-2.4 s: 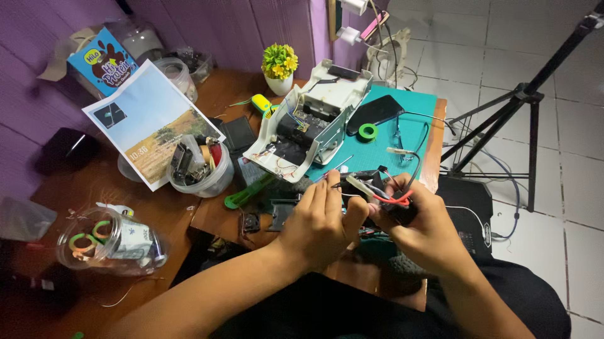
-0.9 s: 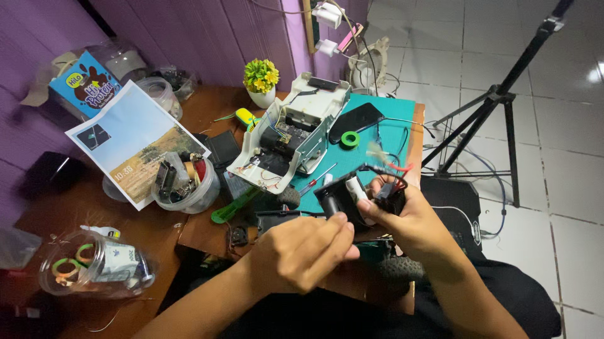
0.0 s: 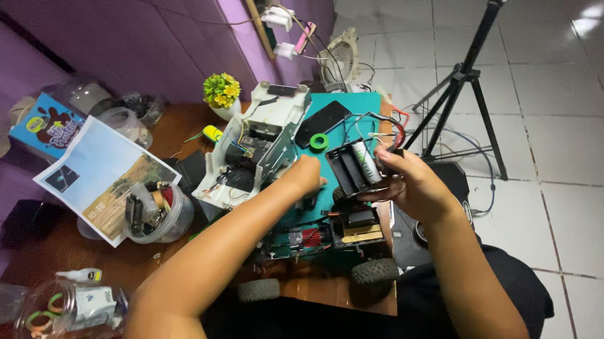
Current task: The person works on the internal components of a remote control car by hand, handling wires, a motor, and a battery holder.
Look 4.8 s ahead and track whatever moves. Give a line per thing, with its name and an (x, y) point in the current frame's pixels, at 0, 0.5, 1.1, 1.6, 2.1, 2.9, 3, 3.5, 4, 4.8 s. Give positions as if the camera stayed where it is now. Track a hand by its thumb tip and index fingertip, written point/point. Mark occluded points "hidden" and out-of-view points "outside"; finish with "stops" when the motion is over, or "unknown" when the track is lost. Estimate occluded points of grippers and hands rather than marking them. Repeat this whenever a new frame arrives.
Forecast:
black three-slot battery holder: (356, 168) (362, 175) (365, 178) hidden hidden (337, 185) (323, 198) (263, 243) (263, 254) (263, 257)
black speed controller with red wires: (394, 155) (378, 160) (382, 169) (377, 176) (372, 178) (376, 175) (364, 185) (346, 221) (327, 248) (313, 277)
white cylindrical battery: (366, 162) (356, 171) hidden hidden hidden (348, 179) (336, 193) (277, 238) (274, 251) (274, 261)
black cylindrical battery: (310, 198) hidden hidden hidden hidden hidden hidden hidden (331, 198) (331, 198)
left hand: (326, 183)/(309, 181) (359, 177)/(353, 148) (351, 190)/(355, 167) (350, 195)/(348, 162) (360, 198)/(345, 177) (337, 205)/(338, 161) (329, 236)/(295, 159) (274, 264)/(241, 207) (260, 276)/(239, 214) (259, 286)/(255, 215)
right hand: (384, 152)/(367, 153) (371, 153)/(356, 158) (374, 161)/(359, 154) (362, 181)/(357, 147) (354, 192)/(353, 159) (383, 165)/(358, 171) (377, 174)/(348, 181) (322, 233)/(332, 223) (300, 265)/(318, 243) (302, 298)/(280, 232)

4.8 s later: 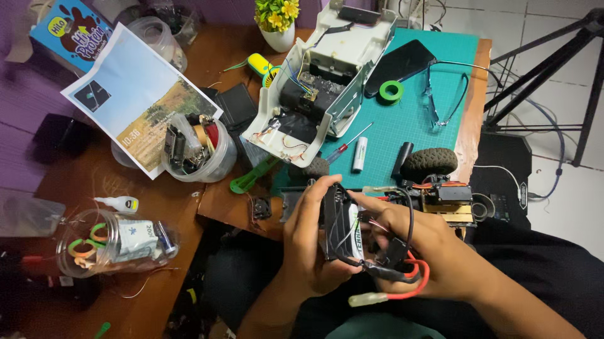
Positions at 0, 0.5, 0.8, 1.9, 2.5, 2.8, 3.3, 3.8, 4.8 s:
black three-slot battery holder: (342, 226) (348, 229) (349, 249) (348, 238) (340, 216) (341, 221) (316, 217) (344, 156) (348, 183)
black speed controller with red wires: (396, 254) (399, 263) (421, 242) (419, 261) (417, 236) (447, 226) (470, 179) (404, 106) (465, 154)
white cylindrical battery: (356, 233) (360, 233) (365, 251) (373, 239) (369, 231) (376, 216) (401, 189) (390, 144) (375, 137)
left hand: (360, 270)/(331, 174) (370, 269)/(337, 179) (359, 289)/(342, 186) (357, 279)/(337, 181) (354, 251)/(328, 164) (354, 261)/(333, 169) (312, 246)/(307, 158) (356, 188)/(332, 128) (372, 230)/(325, 148)
right hand: (376, 274)/(358, 197) (378, 255)/(387, 240) (388, 243)/(408, 230) (387, 269)/(394, 239) (378, 258)/(410, 230) (403, 232)/(434, 212) (427, 197)/(460, 181) (394, 131)/(382, 109) (438, 181)/(443, 165)

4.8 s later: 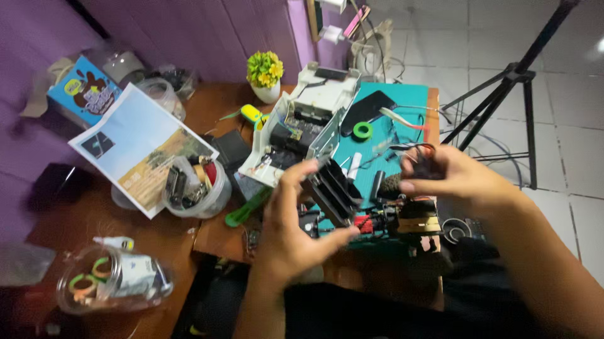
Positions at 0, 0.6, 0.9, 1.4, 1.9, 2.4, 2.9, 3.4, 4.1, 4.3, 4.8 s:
black three-slot battery holder: (333, 192) (335, 217) (344, 217) (353, 228) (352, 228) (352, 226) (346, 218) stops
black speed controller with red wires: (425, 169) (430, 213) (422, 221) hidden hidden hidden hidden hidden hidden hidden hidden
left hand: (355, 232)/(313, 164) (344, 252)/(324, 186) (353, 256)/(334, 188) (363, 261)/(346, 192) (360, 267)/(342, 195) (364, 263)/(337, 193) (361, 255)/(329, 190) (361, 248)/(330, 191) stops
right hand: (406, 192)/(410, 180) (404, 231)/(406, 192) (401, 237)/(419, 194) (367, 221)/(356, 204) (373, 220)/(355, 206) (359, 214)/(349, 201) (354, 220)/(353, 200) (356, 210)/(353, 201) (353, 212)/(352, 205) (354, 209)/(352, 200) (356, 212)/(354, 205)

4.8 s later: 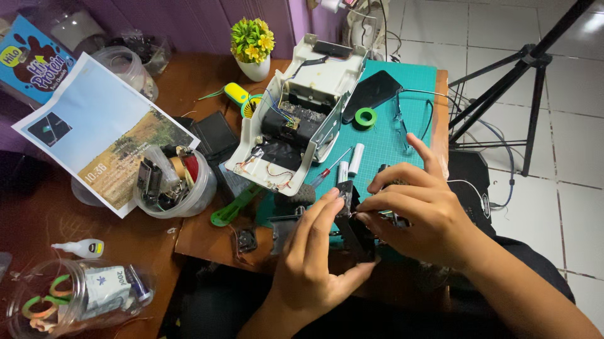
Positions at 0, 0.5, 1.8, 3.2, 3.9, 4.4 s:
black three-slot battery holder: (355, 224) (358, 228) (353, 219) (353, 210) (349, 212) (355, 212)
left hand: (369, 260)/(336, 198) (371, 267)/(336, 198) (368, 246)/(337, 201) (347, 228)/(339, 198) stops
right hand: (363, 217)/(363, 211) (366, 223)/(374, 215) (367, 224)/(369, 215) (364, 241)/(363, 223) (365, 239)/(360, 223) (363, 235)/(365, 221)

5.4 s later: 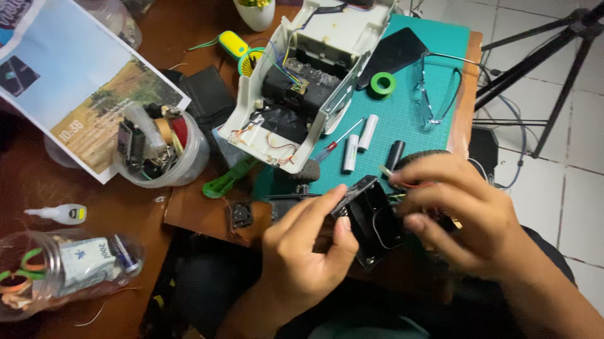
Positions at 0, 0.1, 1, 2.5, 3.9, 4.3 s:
black three-slot battery holder: (370, 221) (365, 223) (368, 227) (395, 265) (396, 255) (405, 273)
left hand: (345, 220)/(339, 185) (344, 217)/(339, 185) (393, 312)/(331, 173) (409, 280)/(386, 218) (409, 293)/(391, 233) (415, 306)/(395, 241)
right hand: (408, 219)/(407, 203) (414, 206)/(405, 179) (419, 247)/(418, 237) (419, 256)/(415, 231) (423, 278)/(413, 245) (418, 270)/(411, 249)

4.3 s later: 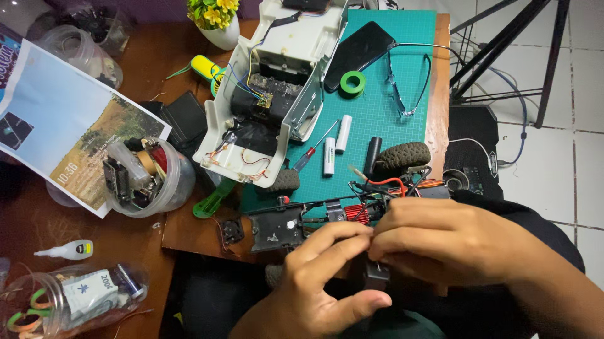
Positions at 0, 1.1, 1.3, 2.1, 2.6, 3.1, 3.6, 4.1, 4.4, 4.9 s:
black three-slot battery holder: (376, 273) (350, 275) (354, 276) (360, 273) (361, 270) (366, 263) (378, 269) (361, 277) (366, 286) (377, 283)
left hand: (387, 306)/(368, 241) (337, 247)/(356, 231) (346, 245)/(363, 227) (366, 261)/(360, 219) (334, 240)/(361, 219) (361, 264)/(356, 214) (371, 261)/(370, 206) (332, 236)/(363, 234) (339, 242)/(368, 247) (356, 243)/(370, 248)
right hand: (390, 268)/(376, 249) (379, 231)/(376, 207) (367, 240)/(372, 222) (367, 240)/(375, 225) (370, 238)/(378, 215) (362, 238)/(374, 224) (372, 237)/(382, 220) (377, 225)/(361, 215) (382, 237)/(377, 237) (388, 234)/(385, 229)

